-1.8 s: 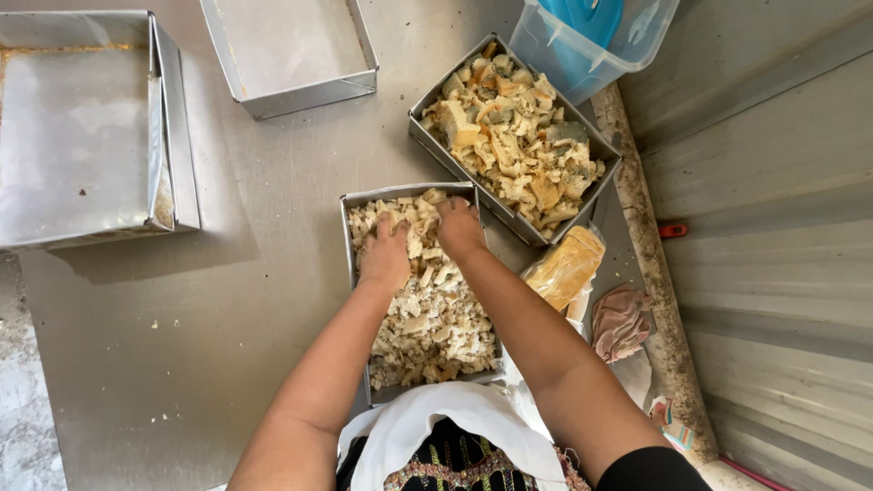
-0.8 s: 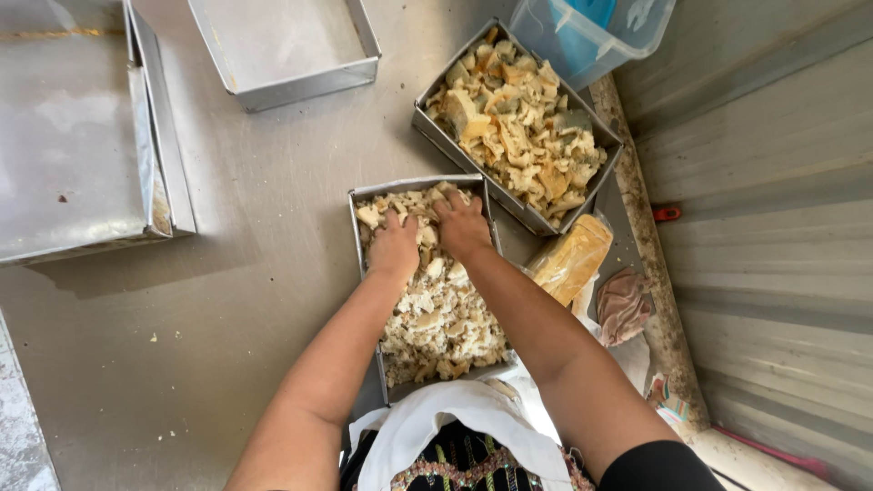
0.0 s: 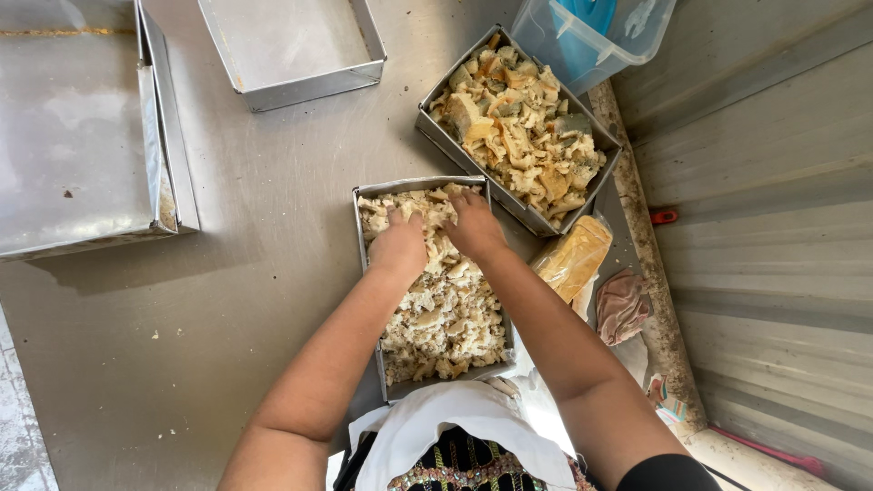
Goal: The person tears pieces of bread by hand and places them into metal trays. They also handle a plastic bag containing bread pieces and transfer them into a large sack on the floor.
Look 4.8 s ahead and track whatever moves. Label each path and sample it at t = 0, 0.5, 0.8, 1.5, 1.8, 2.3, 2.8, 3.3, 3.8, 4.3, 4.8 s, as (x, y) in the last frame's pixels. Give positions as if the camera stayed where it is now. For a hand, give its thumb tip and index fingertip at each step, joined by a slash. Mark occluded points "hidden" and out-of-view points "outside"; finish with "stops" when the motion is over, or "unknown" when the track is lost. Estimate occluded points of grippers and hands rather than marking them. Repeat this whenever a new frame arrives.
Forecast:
clear plastic bread bag: (567, 269) (567, 269) (567, 269) (567, 269) (567, 269) (567, 269) (567, 269) (555, 270) (552, 274) (538, 262) (538, 262)
torn white bread pieces: (434, 280) (429, 283) (430, 278) (431, 277) (431, 279) (433, 277) (414, 259) (402, 262) stops
white bread slices: hidden hidden hidden hidden hidden hidden (543, 286) (540, 279) (564, 295) (506, 313) (434, 309)
left hand: (405, 249)/(413, 214) (396, 235)/(404, 205) (418, 238)/(404, 223) (425, 228)/(403, 212) (446, 270)/(436, 229) (422, 249)/(411, 218) (408, 255)/(431, 220) (528, 316)/(520, 310) (531, 324)/(516, 296) (487, 302)/(474, 273) (415, 294)/(411, 290)
right hand: (442, 225)/(452, 190) (434, 230)/(448, 197) (441, 228)/(450, 215) (452, 222)/(467, 200) (456, 222)/(469, 198) (457, 211)/(459, 192) (472, 304)/(461, 285) (531, 304)/(555, 268) (552, 318)/(572, 281) (498, 334)/(531, 281) (429, 302)/(436, 278)

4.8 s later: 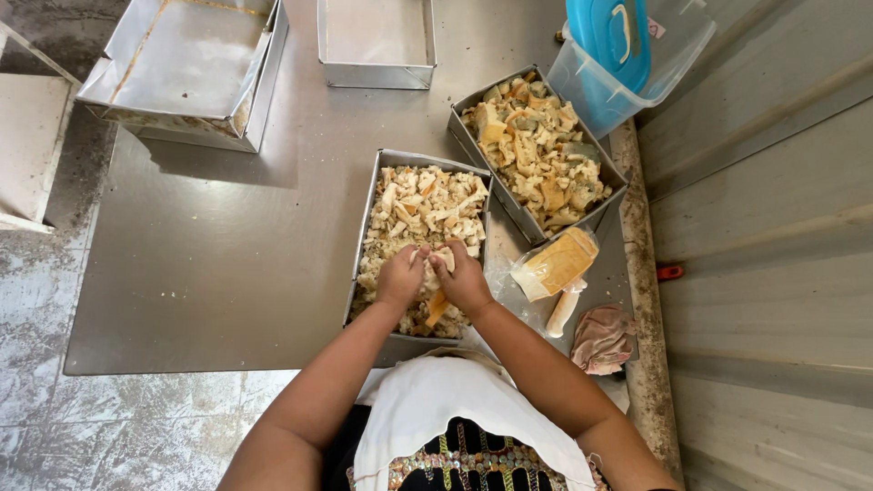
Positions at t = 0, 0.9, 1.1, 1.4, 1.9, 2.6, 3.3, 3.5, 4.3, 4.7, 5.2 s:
white bread slices: (434, 266) (418, 268) (415, 264) (413, 265) hidden hidden hidden hidden hidden hidden hidden
white bread slices: (540, 276) (540, 276) (540, 276) (540, 276) (540, 276) (540, 276) (540, 276) (540, 276) (540, 276) (545, 274) (573, 293)
left hand: (422, 255)/(420, 255) (407, 286)/(394, 267) (399, 270)/(398, 262) (402, 261)/(386, 259) (397, 287)/(396, 260) (414, 289)/(405, 278) (411, 296)/(406, 282) (408, 309)/(402, 274) (419, 278)/(409, 257) (458, 288)/(454, 269) (467, 288)/(466, 267)
right hand: (431, 259)/(443, 246) (434, 281)/(443, 274) (424, 271)/(447, 283) (444, 284)/(433, 261) (411, 297)/(405, 268) (426, 284)/(444, 254) (427, 282)/(449, 262) (426, 291)/(438, 258) (544, 308)/(553, 287) (527, 296)/(553, 270) (566, 308)/(599, 284)

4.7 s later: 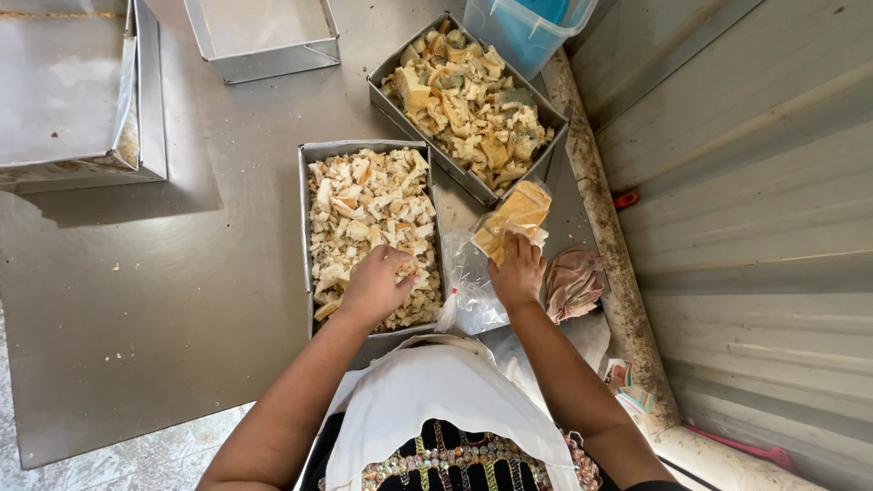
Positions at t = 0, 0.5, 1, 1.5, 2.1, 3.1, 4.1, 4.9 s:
white bread slices: (502, 236) (532, 254) (393, 242) (382, 259) (369, 242) (379, 263) hidden hidden
left hand: (416, 278)/(407, 258) (424, 276)/(418, 253) (391, 245)/(376, 222) (367, 255)/(372, 233) (350, 250)/(348, 227) (383, 294)/(374, 250) (363, 257)/(355, 235) (372, 258)/(366, 236)
right hand: (489, 262)/(510, 230) (528, 271)/(556, 239) (396, 259)/(411, 208) (383, 290)/(384, 245) (386, 249)/(404, 221) (390, 302)/(375, 254) (403, 262)/(393, 224) (391, 273)/(387, 234)

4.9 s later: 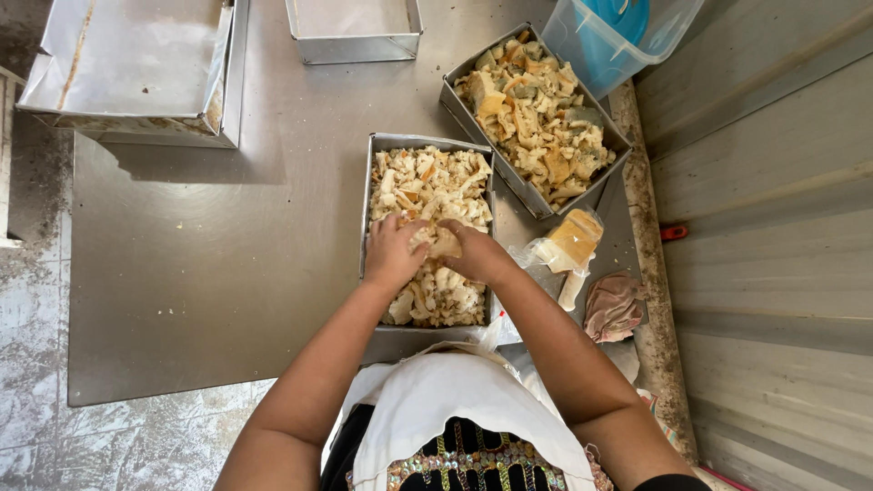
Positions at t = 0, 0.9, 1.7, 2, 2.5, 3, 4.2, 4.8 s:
torn white bread pieces: (430, 235) (435, 129) (425, 236) (418, 227) stops
white bread slices: (572, 240) (572, 240) (572, 240) (572, 240) (572, 240) (572, 240) (578, 220) (562, 254)
left hand: (425, 248)/(421, 226) (373, 230)/(375, 206) (420, 288)/(414, 236) (395, 288)/(418, 256) (400, 264)/(400, 244) (409, 275)/(413, 247) (530, 255)/(540, 239) (517, 233)/(520, 204)
right hand: (443, 266)/(443, 227) (467, 270)/(455, 229) (433, 253)/(435, 229) (412, 234)/(439, 213) (438, 271)/(426, 248) (432, 263)/(429, 234) (556, 253)/(565, 214) (568, 258)/(600, 218)

